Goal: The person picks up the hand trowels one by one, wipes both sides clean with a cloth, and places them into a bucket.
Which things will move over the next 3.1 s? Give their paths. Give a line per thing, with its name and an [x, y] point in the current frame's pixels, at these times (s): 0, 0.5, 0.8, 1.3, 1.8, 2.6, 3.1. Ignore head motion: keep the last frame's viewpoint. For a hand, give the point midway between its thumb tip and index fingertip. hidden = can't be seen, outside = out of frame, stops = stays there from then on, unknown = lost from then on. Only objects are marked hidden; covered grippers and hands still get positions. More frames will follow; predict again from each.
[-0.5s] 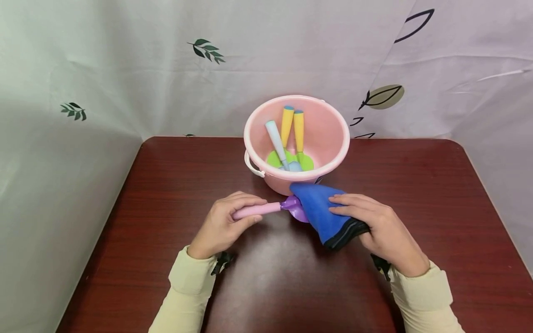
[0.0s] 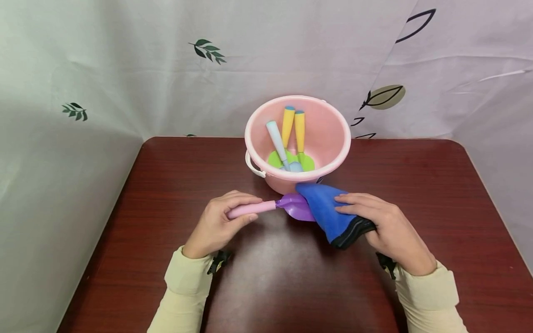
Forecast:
purple trowel with pink handle: [277, 203] [263, 201] [253, 200] [235, 187] [237, 140] [268, 140] [279, 148]
blue cloth with black edging: [334, 214] [347, 215] [359, 215] [381, 209] [402, 194] [396, 197] [384, 184]
left hand: [256, 211] [240, 210] [227, 209] [201, 195] [203, 153] [252, 141] [262, 141]
right hand: [354, 217] [368, 215] [382, 212] [404, 201] [420, 184] [394, 180] [381, 163]

